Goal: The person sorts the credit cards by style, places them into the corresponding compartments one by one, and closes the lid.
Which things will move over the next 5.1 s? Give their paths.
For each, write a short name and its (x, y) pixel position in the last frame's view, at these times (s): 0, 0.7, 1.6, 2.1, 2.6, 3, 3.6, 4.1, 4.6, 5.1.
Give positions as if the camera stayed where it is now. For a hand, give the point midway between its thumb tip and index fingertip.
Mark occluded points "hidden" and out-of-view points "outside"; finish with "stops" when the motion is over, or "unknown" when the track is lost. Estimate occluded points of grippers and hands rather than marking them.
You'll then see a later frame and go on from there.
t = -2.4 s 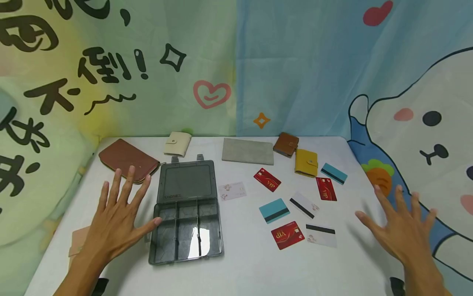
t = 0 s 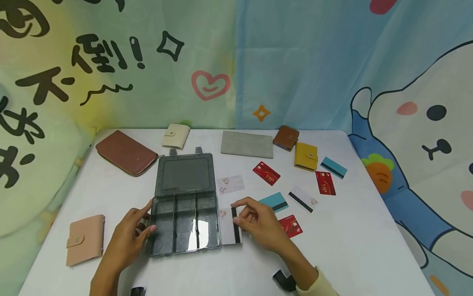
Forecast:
white floral card: (230, 225) (208, 233) (208, 233) (208, 233) (208, 233) hidden hidden hidden hidden hidden
white floral card: (231, 184) (231, 184) (229, 185) (228, 180) (208, 214) (207, 230) stops
red VIP card: (266, 173) (266, 173) (266, 173) (266, 173) (266, 173) (266, 173) (262, 172) (261, 172) (245, 183) (214, 202)
right hand: (240, 211) (226, 202) (233, 184) (235, 169) (218, 200) (218, 210) (261, 172) (269, 172) (254, 174) (224, 192)

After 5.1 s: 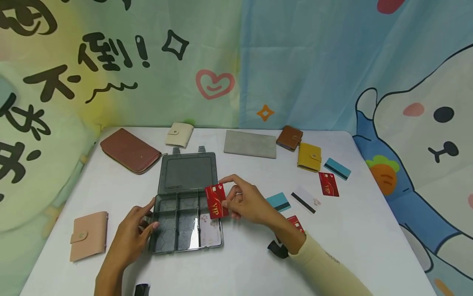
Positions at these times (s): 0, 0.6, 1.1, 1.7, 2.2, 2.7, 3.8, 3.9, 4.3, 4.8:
red VIP card: (217, 201) (189, 232) stops
blue card with black stripe: (278, 202) (278, 202) (278, 202) (272, 204) (256, 201) (216, 213) (166, 232) stops
red VIP card: (294, 224) (294, 224) (294, 224) (294, 224) (294, 224) (294, 224) (294, 224) (294, 224) (284, 227) (282, 229)
right hand: (227, 191) (203, 219) (247, 201) (275, 200) (262, 190) (224, 200) (219, 221) (237, 224) (275, 226) (281, 227)

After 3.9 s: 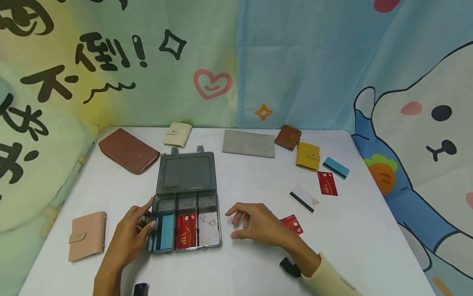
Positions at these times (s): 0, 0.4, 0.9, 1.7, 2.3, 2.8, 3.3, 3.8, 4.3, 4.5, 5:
red VIP card: (291, 224) (280, 227) (279, 229) (202, 226) (186, 231) stops
white floral card: (304, 199) (304, 199) (304, 199) (304, 199) (304, 199) (304, 199) (300, 198) (277, 208) (230, 216) (211, 226) (209, 229)
right hand: (235, 223) (273, 225) (279, 226) (213, 209) (223, 204) (283, 188) (303, 192) (281, 196) (238, 202) (223, 210) (243, 202)

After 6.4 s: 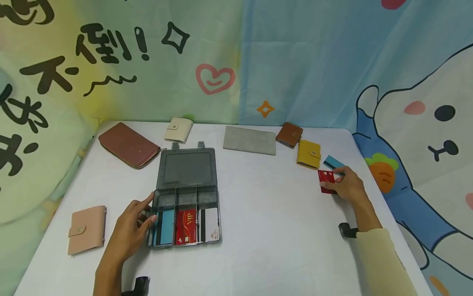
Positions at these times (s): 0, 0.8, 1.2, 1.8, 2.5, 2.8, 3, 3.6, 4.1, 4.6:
red VIP card: (327, 181) (314, 190) (297, 198) (231, 209) (189, 227) stops
blue card with black stripe: (333, 162) (333, 162) (333, 162) (333, 162) (333, 162) (333, 162) (333, 162) (334, 163) (334, 164) (308, 157)
right hand: (331, 176) (317, 187) (301, 188) (235, 197) (228, 193) (275, 172) (303, 162) (336, 163) (344, 157) (317, 148)

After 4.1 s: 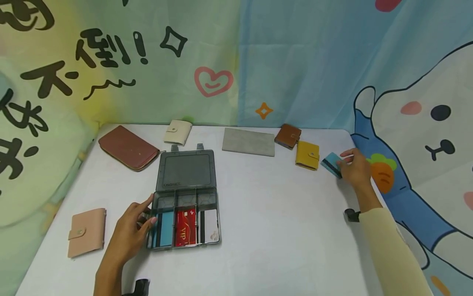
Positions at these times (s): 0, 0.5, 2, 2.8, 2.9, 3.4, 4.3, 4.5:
gray plastic compartment box with lid: (186, 198) (185, 199) (186, 197) (187, 198) (187, 198) (188, 193) (191, 214) (192, 212)
blue card with black stripe: (333, 164) (306, 158) (170, 228) (167, 229) (167, 229) (167, 229) hidden hidden
left hand: (164, 205) (164, 205) (164, 205) (164, 210) (164, 213) (167, 213) (168, 206) (174, 209)
right hand: (342, 157) (315, 148) (181, 214) (221, 166) (220, 166) (222, 157) (211, 219) (209, 223)

